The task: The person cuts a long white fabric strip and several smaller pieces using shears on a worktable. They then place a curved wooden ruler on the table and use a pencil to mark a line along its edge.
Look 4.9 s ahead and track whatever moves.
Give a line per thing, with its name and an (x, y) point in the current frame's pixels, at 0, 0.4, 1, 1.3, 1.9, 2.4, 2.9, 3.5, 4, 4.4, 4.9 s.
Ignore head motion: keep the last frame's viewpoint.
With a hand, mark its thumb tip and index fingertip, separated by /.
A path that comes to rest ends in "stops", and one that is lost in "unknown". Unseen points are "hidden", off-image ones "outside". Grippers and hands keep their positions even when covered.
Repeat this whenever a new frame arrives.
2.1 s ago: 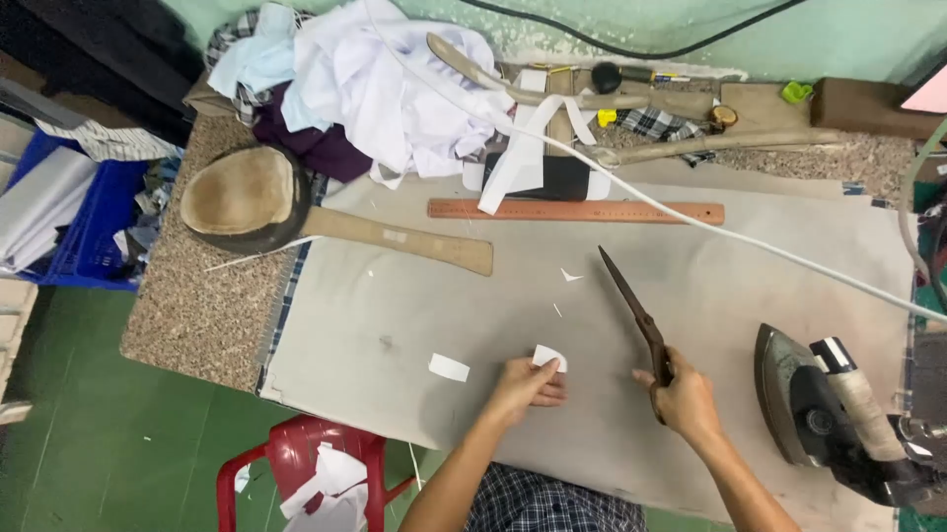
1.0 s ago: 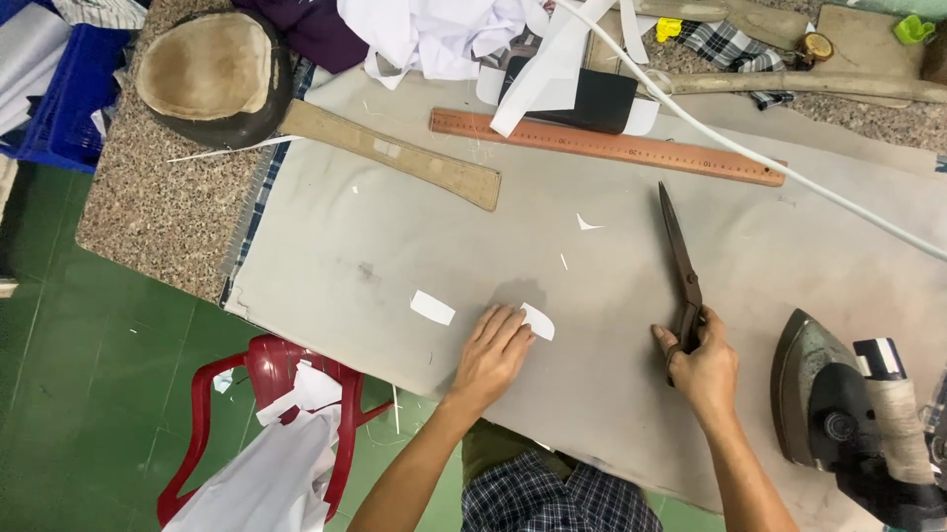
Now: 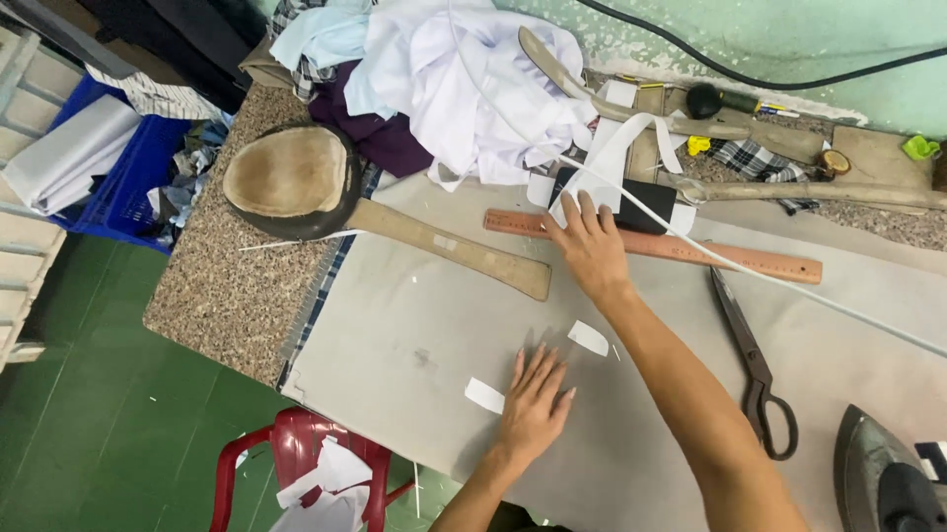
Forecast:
long white fabric strip: (618, 140) (586, 316) (560, 408) (534, 386) (583, 445) (516, 369) stops
small rounded white fabric piece: (589, 338) (589, 338) (589, 338) (589, 338) (589, 338) (589, 338) (587, 342) (658, 448) stops
left hand: (570, 386)/(565, 367) (564, 380)/(553, 306) (445, 340)/(458, 330) (406, 347)/(430, 314) (662, 527)/(674, 526) (421, 307)/(419, 299) (518, 378)/(511, 351) (646, 504)/(648, 459) (646, 504)/(647, 449) (663, 516)/(661, 460) (662, 513)/(662, 458)
right hand: (575, 233)/(545, 211) (551, 379)/(568, 373) (682, 494)/(677, 491) (670, 474)/(676, 434) outside/(706, 435) (648, 457)/(661, 449) (597, 352)/(603, 346) (665, 475)/(688, 454) (688, 489)/(731, 469) (671, 503)/(695, 480) (661, 505)/(673, 471)

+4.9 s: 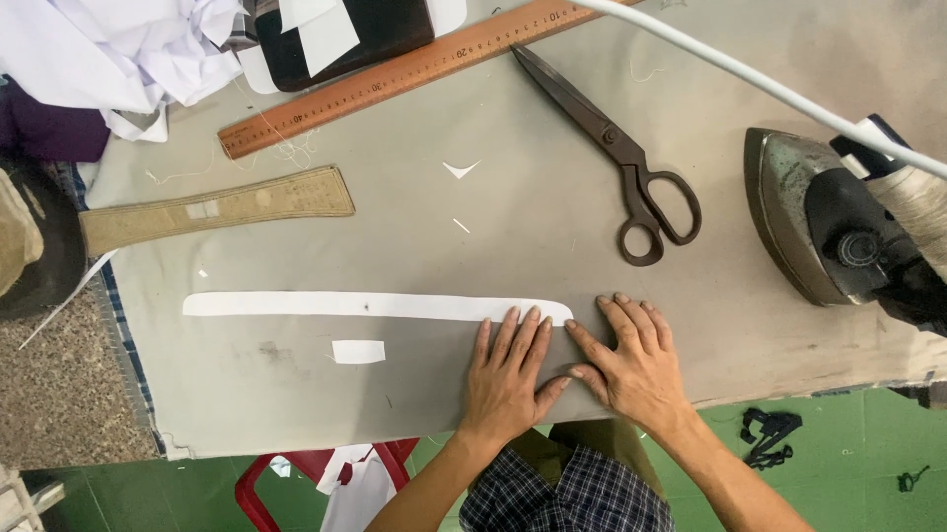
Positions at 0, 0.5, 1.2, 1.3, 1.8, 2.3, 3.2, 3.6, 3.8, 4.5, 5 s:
large dark metal shears: (618, 143) (618, 143) (618, 143) (617, 140) (625, 156) (653, 261) (638, 413) (577, 380) (573, 373) (581, 371) (635, 340)
long white fabric strip: (370, 304) (370, 304) (370, 304) (370, 304) (370, 304) (370, 304) (331, 279) (333, 276) (337, 275) (336, 276) (315, 287)
small rounded white fabric piece: (547, 313) (545, 314) (545, 312) (546, 311) (554, 368) (453, 329) (479, 202) stops
left hand: (571, 378)/(550, 320) (534, 362)/(496, 318) (589, 388)/(556, 331) (591, 388)/(557, 324) (567, 428)/(558, 380) (429, 352)/(446, 342) (476, 397)/(425, 342) (476, 399)/(429, 343) (474, 398)/(427, 343) (470, 396)/(430, 343) (460, 220)/(456, 219)
right hand: (568, 369)/(570, 324) (569, 371)/(570, 324) (678, 227)/(661, 187) (679, 221)/(661, 184) (655, 255)/(653, 202) (654, 341)/(668, 305) (668, 456)/(656, 430) (606, 438)/(607, 429) (598, 433)/(603, 418) (600, 431)/(614, 415) (638, 416)/(636, 394)

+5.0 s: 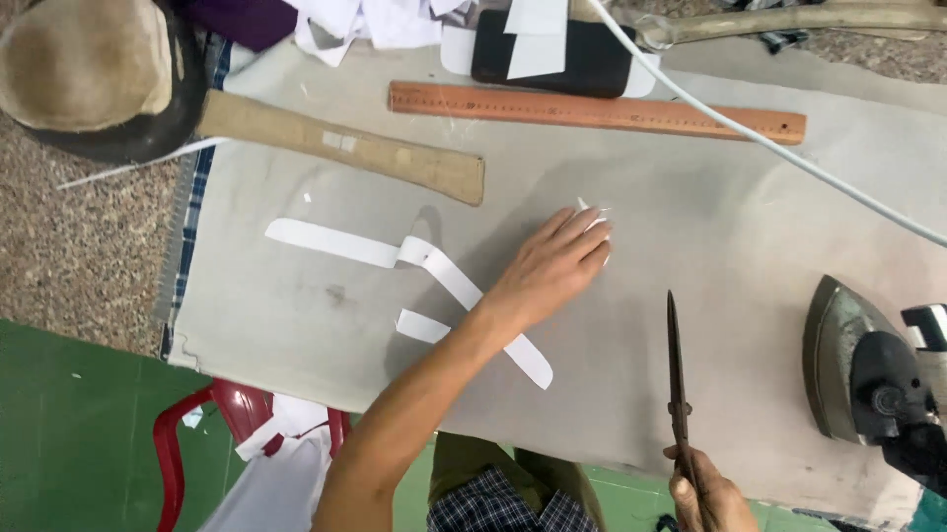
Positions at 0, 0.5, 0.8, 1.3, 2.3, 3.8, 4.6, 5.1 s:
large dark metal shears: (678, 409) (698, 371) (715, 331) (634, 398) (616, 418) (619, 409) (623, 412) (645, 406)
small rounded white fabric piece: (604, 244) (595, 275) (598, 364) (579, 306) (597, 329) (592, 318) (590, 322) (596, 329)
left hand: (600, 250)/(596, 248) (628, 287)/(605, 302) (621, 383)/(629, 394) (584, 324)/(589, 321) (601, 352)/(602, 378) (591, 331)/(586, 343) (592, 334)/(584, 342) (596, 339)/(595, 347)
right hand: (675, 476)/(663, 457) (658, 435)/(671, 412) (637, 395)/(666, 371) (650, 488)/(597, 431) (622, 524)/(572, 463) (636, 502)/(603, 464) (640, 499)/(618, 467) (651, 488)/(626, 455)

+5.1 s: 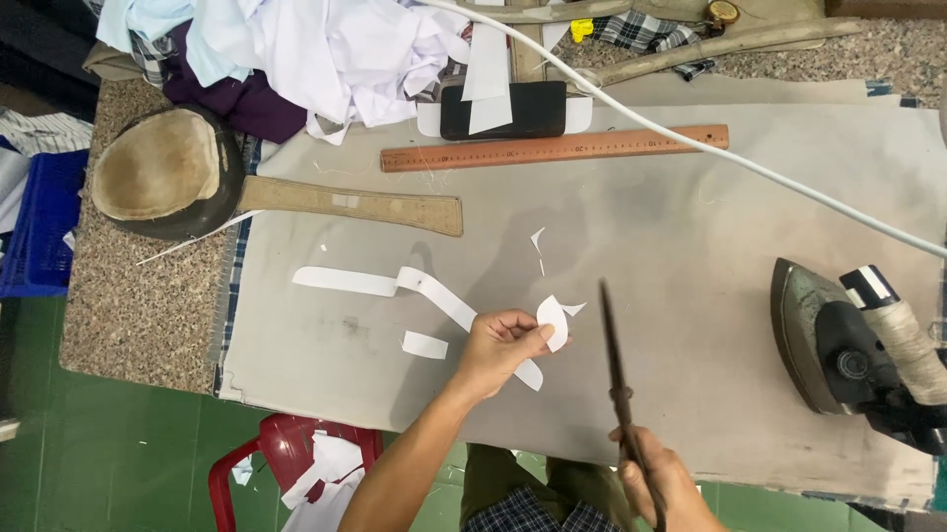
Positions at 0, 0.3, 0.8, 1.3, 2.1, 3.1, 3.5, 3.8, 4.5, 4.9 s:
large dark metal shears: (620, 395) (687, 296) (680, 242) stops
long white fabric strip: (416, 279) (416, 279) (416, 279) (448, 265) stops
small rounded white fabric piece: (552, 322) (530, 318) hidden hidden (588, 335) (584, 341) stops
tiny triangular white fabric scrap: (573, 309) (573, 309) (558, 303) (624, 466) hidden hidden hidden hidden hidden hidden
left hand: (550, 330)/(551, 338) (527, 322)/(530, 323) (492, 363)/(487, 359) (530, 342)/(523, 343) (575, 364)/(570, 343) (587, 400)/(591, 342) (588, 397)/(592, 342) (588, 395)/(592, 342) (573, 380)/(575, 327) (573, 376)/(575, 325)
right hand: (626, 464)/(609, 442) (666, 353)/(704, 323) (576, 326)/(565, 300) (583, 520)/(599, 477) (611, 373)/(624, 362) (593, 383)/(610, 365) (594, 382)/(610, 362) (594, 381)/(610, 363) (576, 390)/(591, 353) (588, 377)/(616, 354)

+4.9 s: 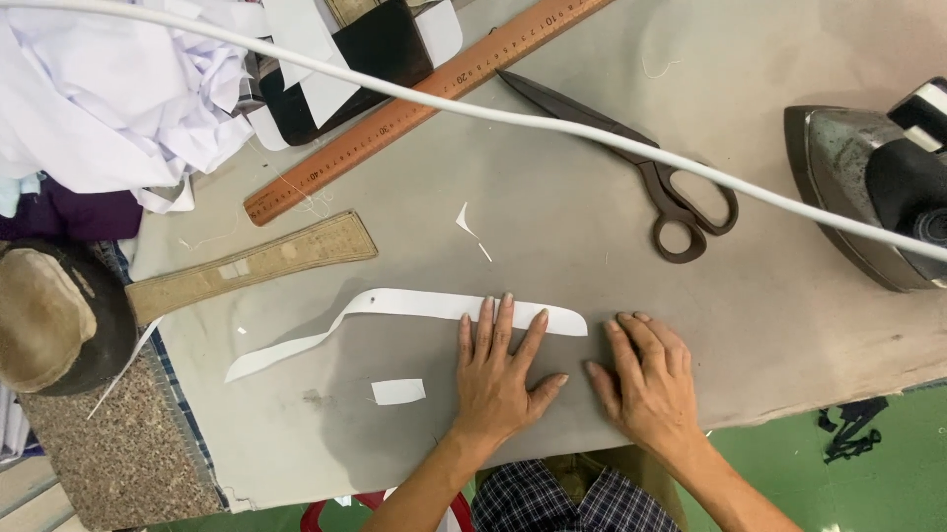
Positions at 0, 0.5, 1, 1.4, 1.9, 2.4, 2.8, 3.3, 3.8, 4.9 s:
large dark metal shears: (642, 148) (642, 148) (642, 148) (642, 148) (642, 148) (642, 148) (642, 148) (642, 148) (625, 144) (512, 357)
long white fabric strip: (376, 301) (376, 301) (376, 301) (376, 301) (362, 312) (351, 332) (346, 337) (227, 504) outside outside
small rectangular white fabric piece: (398, 392) (398, 392) (398, 392) (398, 392) (398, 392) (398, 392) (398, 392) (398, 392) (401, 394) (216, 512)
left hand: (567, 374)/(545, 313) (566, 372)/(546, 311) (564, 374)/(544, 312) (474, 320)/(461, 305) (483, 317)/(478, 304) (532, 332)/(517, 284) (541, 328)/(523, 306) (339, 352)/(340, 356) (404, 395)/(386, 404) outside/(262, 479)
right hand: (587, 362)/(610, 324) (612, 353)/(626, 325) (611, 352)/(625, 325) (616, 357)/(636, 329) (622, 364)/(632, 334) (672, 265)/(677, 236) (652, 294)/(663, 259) (674, 271)/(683, 224) (686, 235)/(671, 190) outside/(466, 427)

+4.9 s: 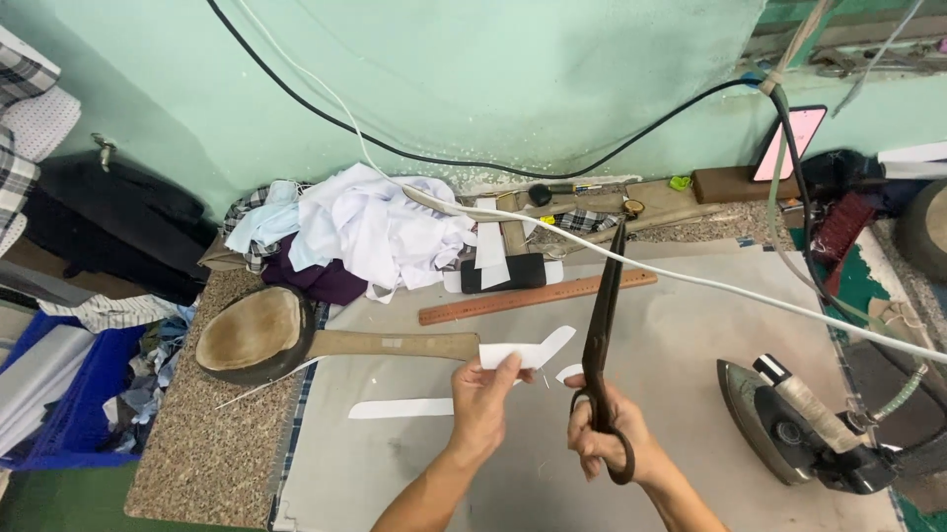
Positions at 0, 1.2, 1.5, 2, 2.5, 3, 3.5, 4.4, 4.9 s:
large dark metal shears: (595, 355) (567, 385) stops
small rectangular white fabric piece: (509, 356) (531, 340) (542, 347) (540, 339) (539, 340) stops
left hand: (516, 358)/(523, 353) (535, 339)/(539, 336) (547, 344)/(554, 338) (545, 339)/(549, 337) stops
right hand: (573, 442)/(568, 385) (557, 466)/(555, 435) (551, 468)/(557, 403) (551, 458)/(558, 427) (553, 457)/(559, 428) stops

